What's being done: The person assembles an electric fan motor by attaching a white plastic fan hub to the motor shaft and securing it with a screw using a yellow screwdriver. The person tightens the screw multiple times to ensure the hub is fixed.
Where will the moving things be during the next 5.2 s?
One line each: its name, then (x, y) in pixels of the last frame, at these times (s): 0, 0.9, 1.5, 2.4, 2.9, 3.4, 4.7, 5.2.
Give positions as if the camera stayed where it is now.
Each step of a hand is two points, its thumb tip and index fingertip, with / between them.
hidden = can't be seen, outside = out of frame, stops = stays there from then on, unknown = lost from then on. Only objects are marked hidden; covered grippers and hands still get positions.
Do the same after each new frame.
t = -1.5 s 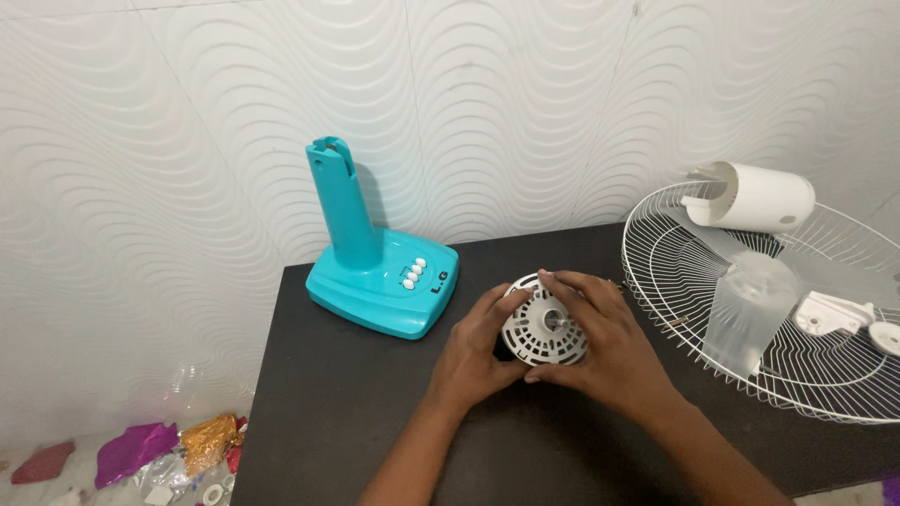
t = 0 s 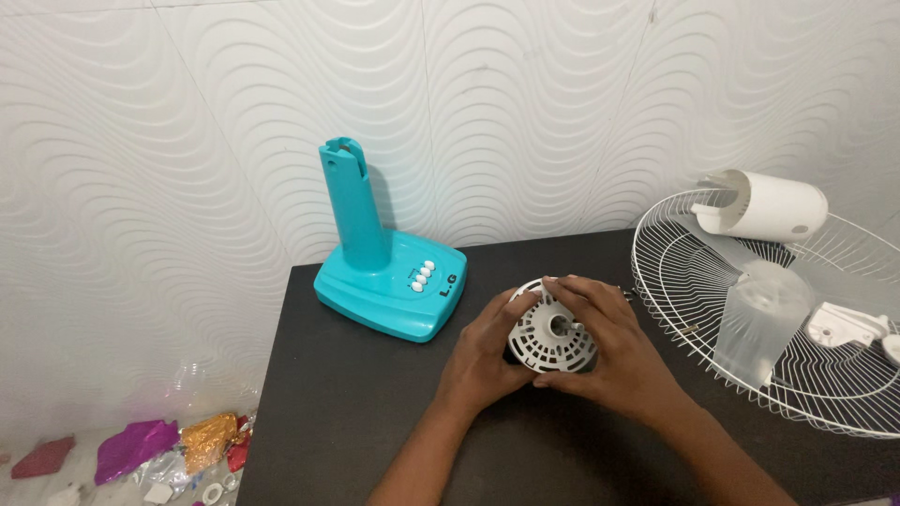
small metal screw: hidden hidden hidden hidden hidden (577, 348) (551, 341) (552, 341)
right hand: (538, 387)/(549, 284) (536, 390)/(543, 282) (537, 388)/(546, 280) (536, 386)/(545, 278) (575, 374)/(598, 289) (591, 360)/(590, 335) (559, 355)/(559, 339) (557, 348)/(563, 335)

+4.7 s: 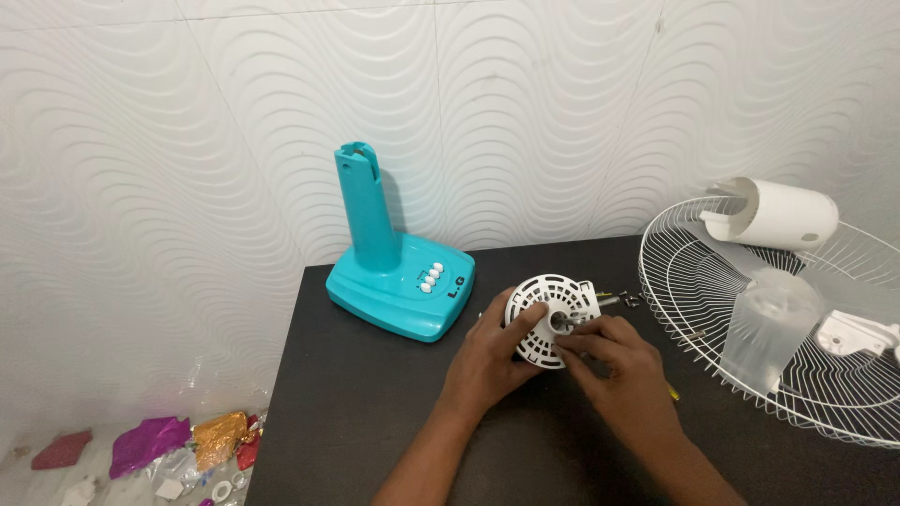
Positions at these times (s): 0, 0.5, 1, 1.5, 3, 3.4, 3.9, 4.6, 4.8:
yellow screwdriver: (671, 392) (671, 392) (630, 355) (644, 380) (604, 386) (608, 390) (617, 386) (610, 379) (609, 379)
right hand: (562, 355)/(562, 339) (560, 348)/(566, 336) (639, 373)/(640, 350) (628, 377)/(632, 359) (592, 378)/(595, 364) (592, 382)/(599, 367) (601, 381)/(611, 364) (599, 382)/(605, 359) (598, 384)/(605, 359)

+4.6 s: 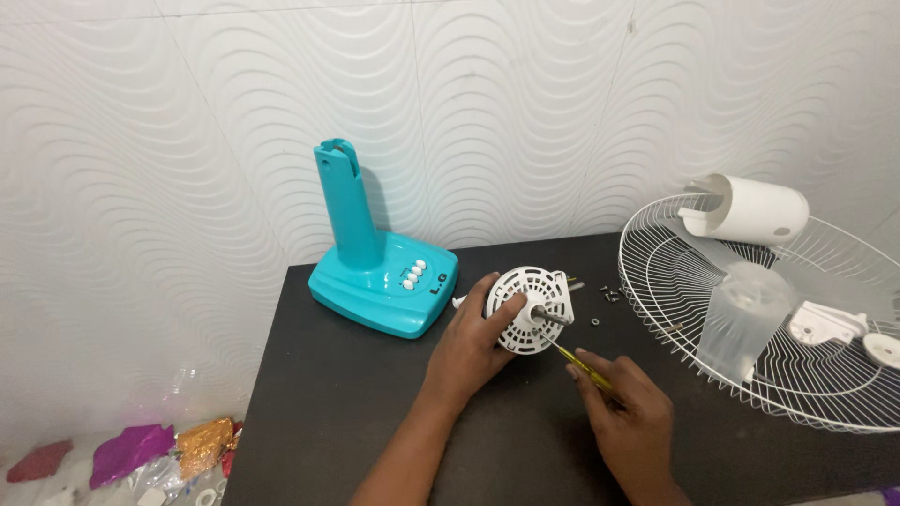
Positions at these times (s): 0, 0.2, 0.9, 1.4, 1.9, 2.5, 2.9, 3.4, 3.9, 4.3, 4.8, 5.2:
left hand: (521, 346)/(522, 295) (519, 347)/(523, 298) (522, 348)/(527, 302) (525, 343)/(538, 309) (520, 338)/(538, 306) (523, 341)/(536, 309) (527, 349)/(529, 301) stops
right hand: (575, 374)/(580, 351) (575, 375)/(580, 351) (572, 373)/(576, 361) (574, 374)/(593, 370) (577, 376)/(592, 374) (580, 376)/(591, 379) (576, 376)/(589, 363) (571, 371)/(591, 363) (573, 370)/(595, 363) (574, 376)/(594, 365) (568, 372)/(595, 374) (570, 380)/(589, 365)

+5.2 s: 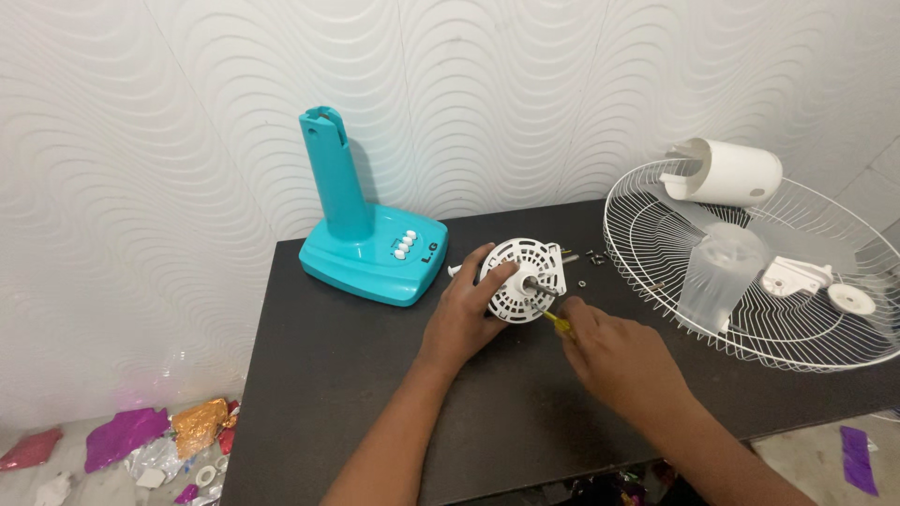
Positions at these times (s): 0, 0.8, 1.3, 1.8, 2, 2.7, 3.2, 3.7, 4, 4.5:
yellow screwdriver: (560, 325) (557, 319) (552, 311) (548, 312) (548, 311) (554, 316) (559, 314) (571, 319) (555, 318) (563, 319)
right hand: (560, 337)/(578, 323) (553, 333)/(571, 321) (563, 331)/(566, 309) (552, 329)/(557, 311) (547, 316)/(566, 325) (561, 335)/(559, 312) (561, 317)/(560, 313) (565, 330)/(577, 319) (565, 341)/(566, 312) (563, 328)/(561, 315)

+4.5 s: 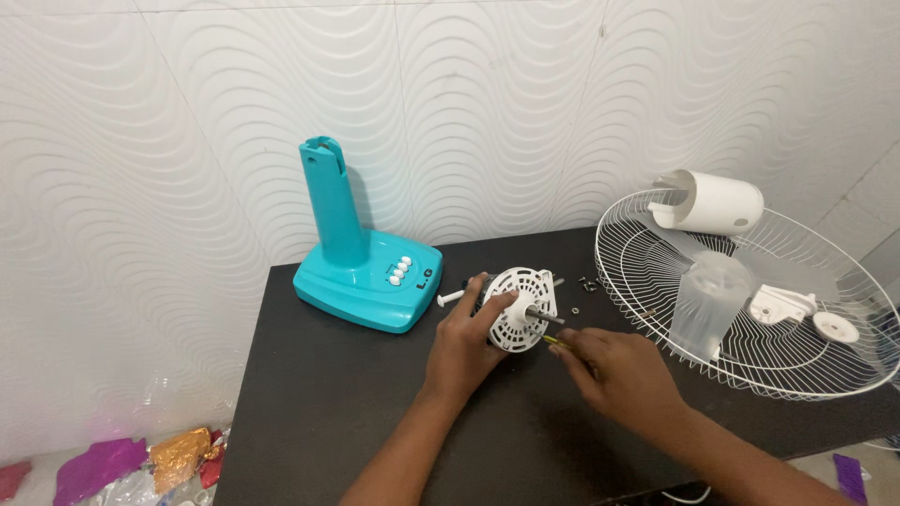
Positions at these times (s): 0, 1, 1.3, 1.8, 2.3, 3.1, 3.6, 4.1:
fan motor with white slotted hub: (516, 308) (513, 315) (509, 305) (507, 303) (506, 301) (507, 305) (496, 297) (523, 320)
yellow screwdriver: (560, 346) (570, 359) (544, 340) (541, 331) (538, 328) (539, 331) (561, 345) (599, 352)
left hand: (521, 340)/(514, 293) (511, 342)/(515, 298) (512, 339)/(500, 290) (514, 332)/(493, 279) (512, 325)/(481, 278) (514, 332)/(483, 282) (510, 327)/(468, 276) (529, 357)/(486, 266)
right hand: (560, 355)/(558, 342) (552, 358)/(556, 352) (575, 370)/(553, 338) (586, 358)/(547, 321) (585, 356)/(544, 320) (544, 350)/(538, 326) (564, 361)/(563, 345) (555, 367)/(578, 302)

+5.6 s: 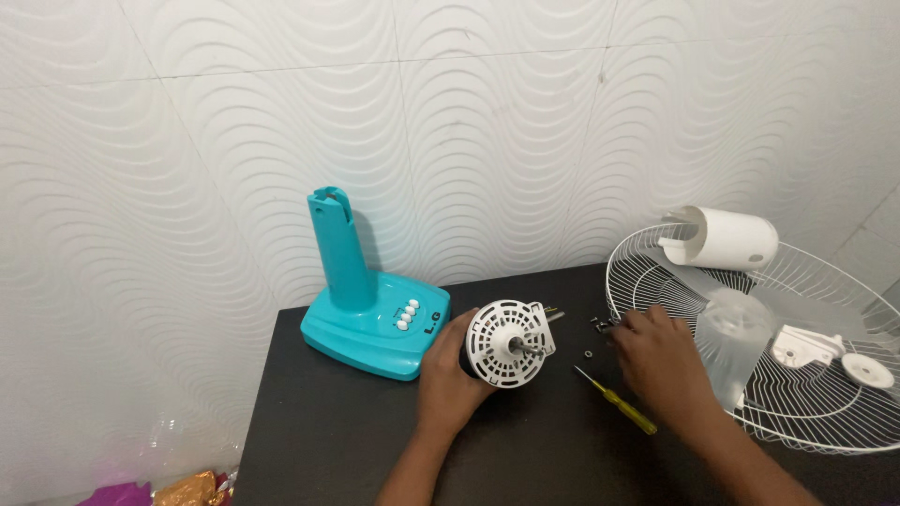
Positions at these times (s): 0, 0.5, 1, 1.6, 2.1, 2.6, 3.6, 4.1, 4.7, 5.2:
fan motor with white slotted hub: (506, 343) (513, 340) (514, 341) (514, 345) (515, 341) (509, 337) (525, 359) (526, 350) (525, 356) (524, 365)
small metal screw: hidden hidden hidden hidden hidden (573, 368) (550, 386) (538, 396) (571, 345) (530, 353)
left hand: (511, 368)/(479, 309) (515, 365)/(484, 310) (515, 365)/(484, 309) (515, 366)/(486, 311) (516, 364)/(485, 310) (510, 361)/(481, 310) (518, 376)/(505, 322) (522, 379)/(507, 306) (519, 380)/(510, 320) (521, 384)/(523, 332)
right hand: (621, 352)/(616, 337) (610, 332)/(613, 318) (610, 336)/(610, 319) (602, 318)/(607, 309) (598, 325)/(589, 311) (574, 380)/(573, 368) (521, 432)/(512, 374) (541, 409)/(539, 392) (575, 355)/(577, 343) (536, 364)/(538, 352)

